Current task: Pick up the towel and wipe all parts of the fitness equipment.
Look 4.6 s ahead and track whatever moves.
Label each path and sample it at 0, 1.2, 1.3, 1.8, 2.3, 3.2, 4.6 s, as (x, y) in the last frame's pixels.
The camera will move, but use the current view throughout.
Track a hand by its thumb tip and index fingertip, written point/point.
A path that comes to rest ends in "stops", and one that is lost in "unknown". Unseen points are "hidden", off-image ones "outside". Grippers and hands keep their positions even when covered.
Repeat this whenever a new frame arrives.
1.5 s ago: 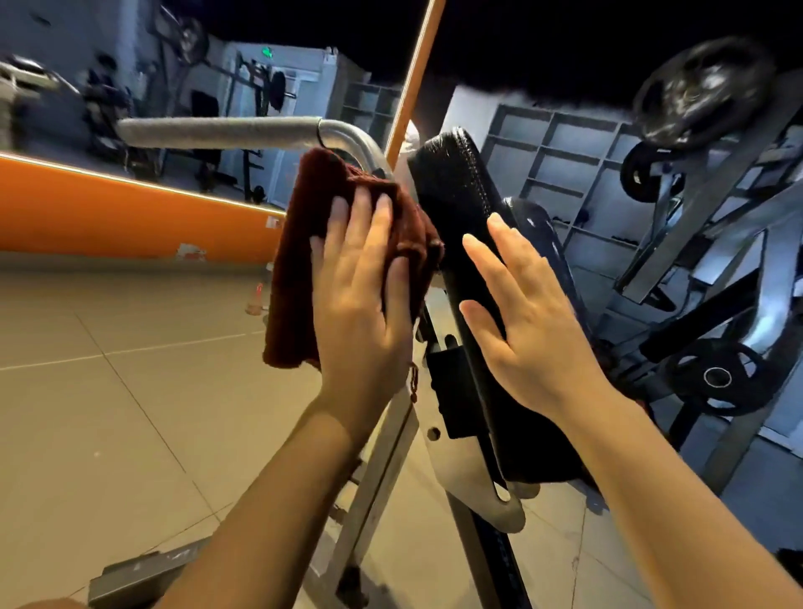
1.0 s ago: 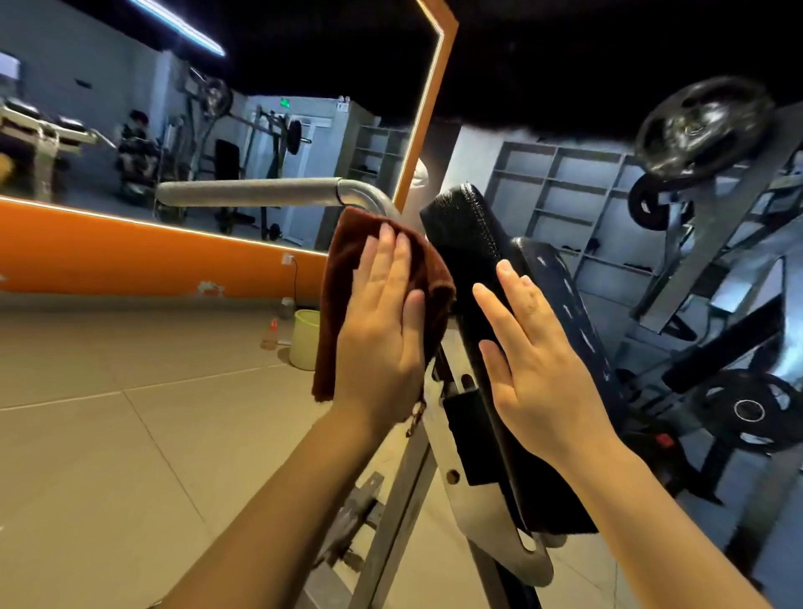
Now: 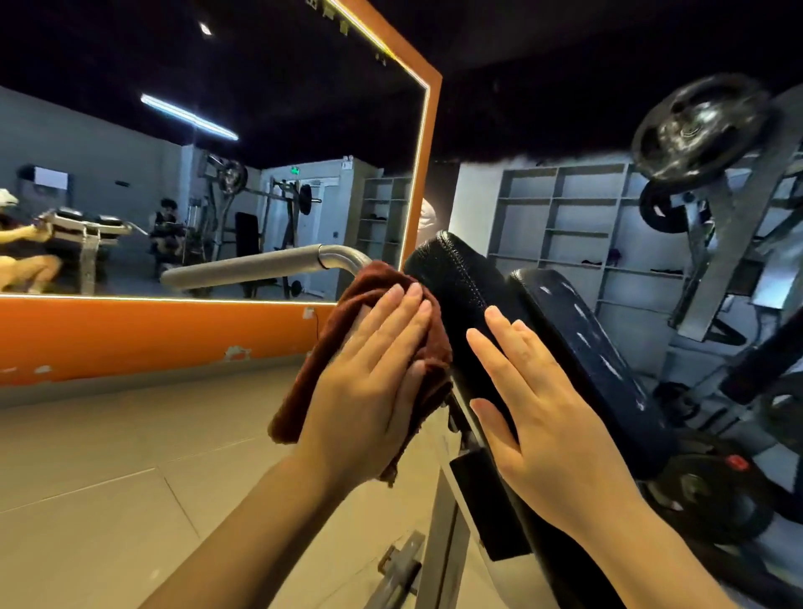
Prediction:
dark red-brown towel: (368, 358) (395, 363) (389, 357) (378, 391) outside outside outside
left hand: (424, 348)/(427, 298) (443, 375)/(430, 350) (455, 358)/(428, 338) (431, 391)/(440, 367) outside/(429, 477) outside outside
right hand: (471, 398)/(473, 327) (471, 404)/(473, 331) (472, 403)/(474, 328) (480, 403)/(477, 350) (396, 549)/(384, 531) outside outside

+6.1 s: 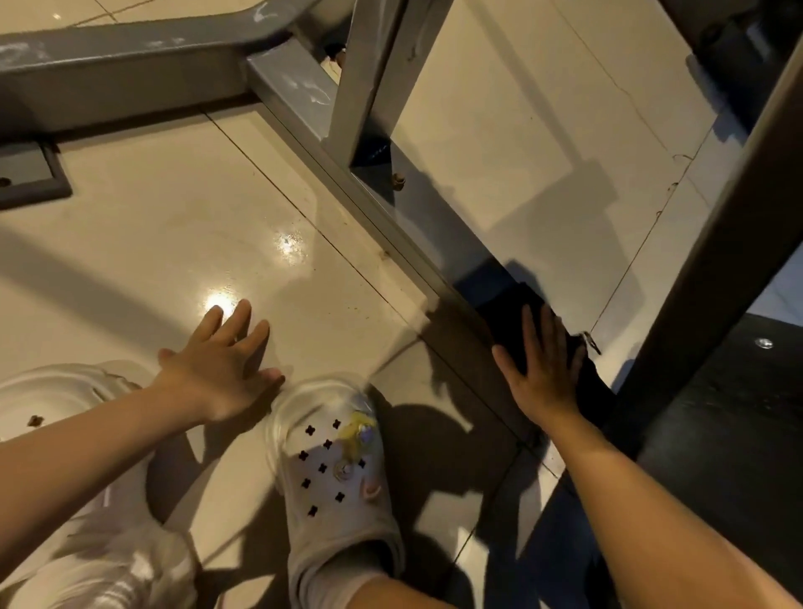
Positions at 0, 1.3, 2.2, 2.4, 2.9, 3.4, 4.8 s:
dark red-brown towel: (537, 339) (423, 225) (432, 227) (492, 295) (419, 219) (516, 331) (444, 261)
left hand: (281, 363)/(266, 314) (254, 374)/(271, 311) (255, 367)/(278, 307) (262, 366)/(279, 305) (232, 357)/(226, 307) (254, 356)/(249, 288) (247, 243)/(257, 203)
right hand: (497, 348)/(526, 305) (393, 238)/(410, 195) (401, 242)/(421, 205) (462, 313)/(481, 274) (385, 241)/(415, 185) (485, 356)/(512, 301) (429, 276)/(445, 236)

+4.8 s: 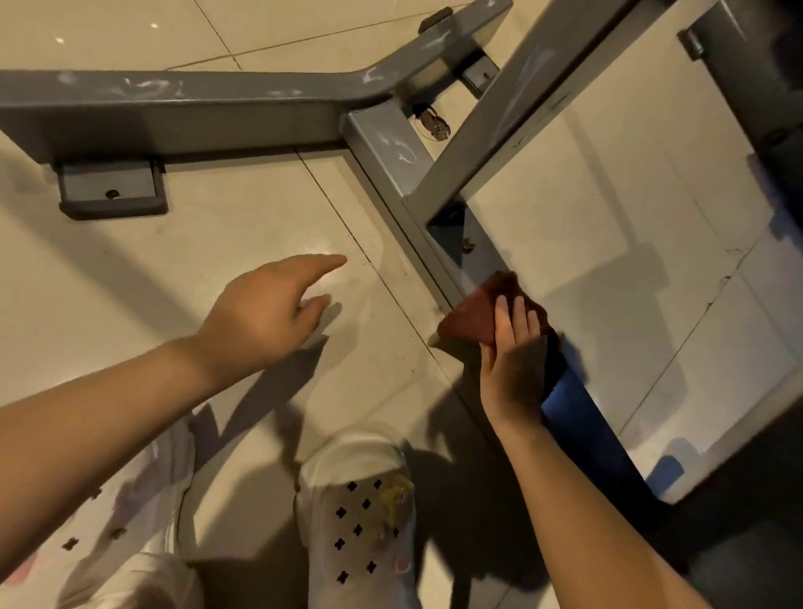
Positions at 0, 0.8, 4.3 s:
dark red-brown towel: (499, 326) (459, 273) hidden
left hand: (328, 290)/(342, 252) (441, 193)/(473, 105) (467, 20)/(510, 76)
right hand: (481, 338)/(504, 301) (456, 307)/(459, 261) unknown

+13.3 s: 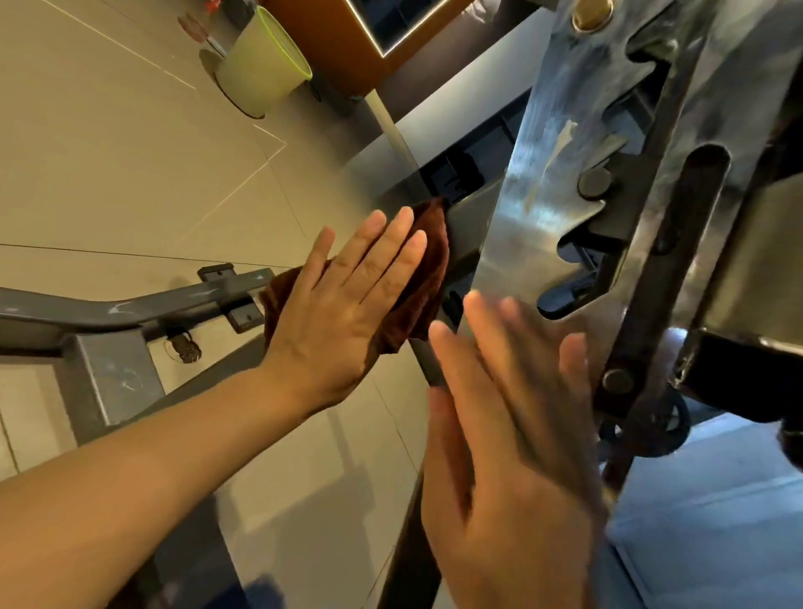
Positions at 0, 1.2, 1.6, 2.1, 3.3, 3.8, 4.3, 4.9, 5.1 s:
dark red-brown towel: (370, 283) (316, 318) (290, 333) (333, 307) (230, 372) (189, 397) (222, 369) (173, 410) (172, 407)
left hand: (389, 308)/(413, 225) (332, 339)/(369, 273) (296, 358)/(342, 292) (350, 333)/(384, 261) (255, 383)/(288, 336) (205, 429)/(218, 349) (261, 394)/(264, 344) (233, 431)/(220, 373) (242, 421)/(209, 362)
right hand: (442, 381)/(452, 294) (477, 339)/(511, 266) (475, 338)/(506, 263) (431, 353)/(436, 275) (368, 372)/(385, 303) (327, 383)/(328, 310) (321, 369)/(320, 311) stops

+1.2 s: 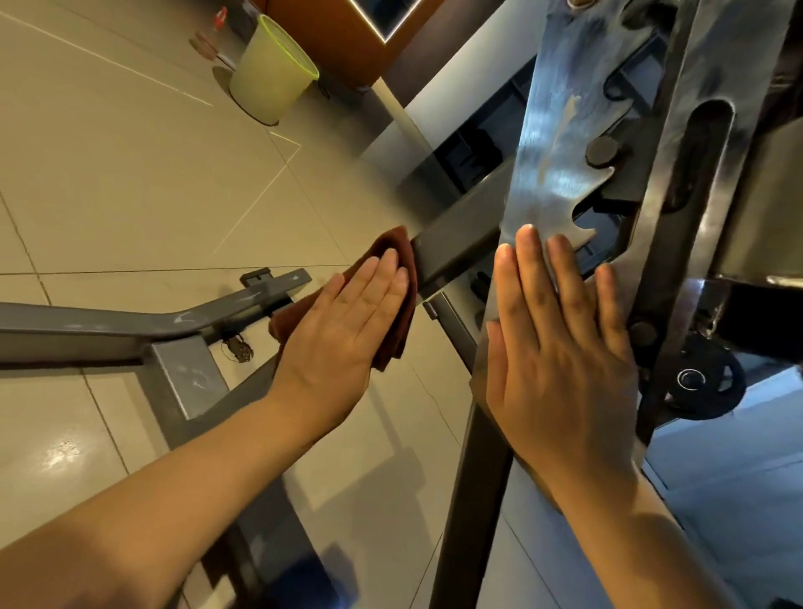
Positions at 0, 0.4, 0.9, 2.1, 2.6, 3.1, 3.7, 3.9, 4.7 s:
dark red-brown towel: (355, 305) (334, 321) (369, 294) (286, 360) (252, 387) (278, 359) (241, 398) (240, 396) (265, 370)
left hand: (371, 322)/(398, 260) (340, 343)/(375, 280) (386, 316)/(411, 247) (307, 370)/(332, 324) (267, 415)/(272, 342) (312, 379)/(312, 333) (292, 414)/(276, 363) (300, 403)/(265, 354) (301, 380)/(297, 341)
right hand: (502, 309)/(528, 238) (501, 307)/(523, 235) (462, 324)/(459, 254) (407, 349)/(415, 286) (371, 362)/(365, 297) (364, 351)/(358, 298) (364, 353)/(352, 295) (367, 353)/(354, 295) (360, 353)/(351, 297)

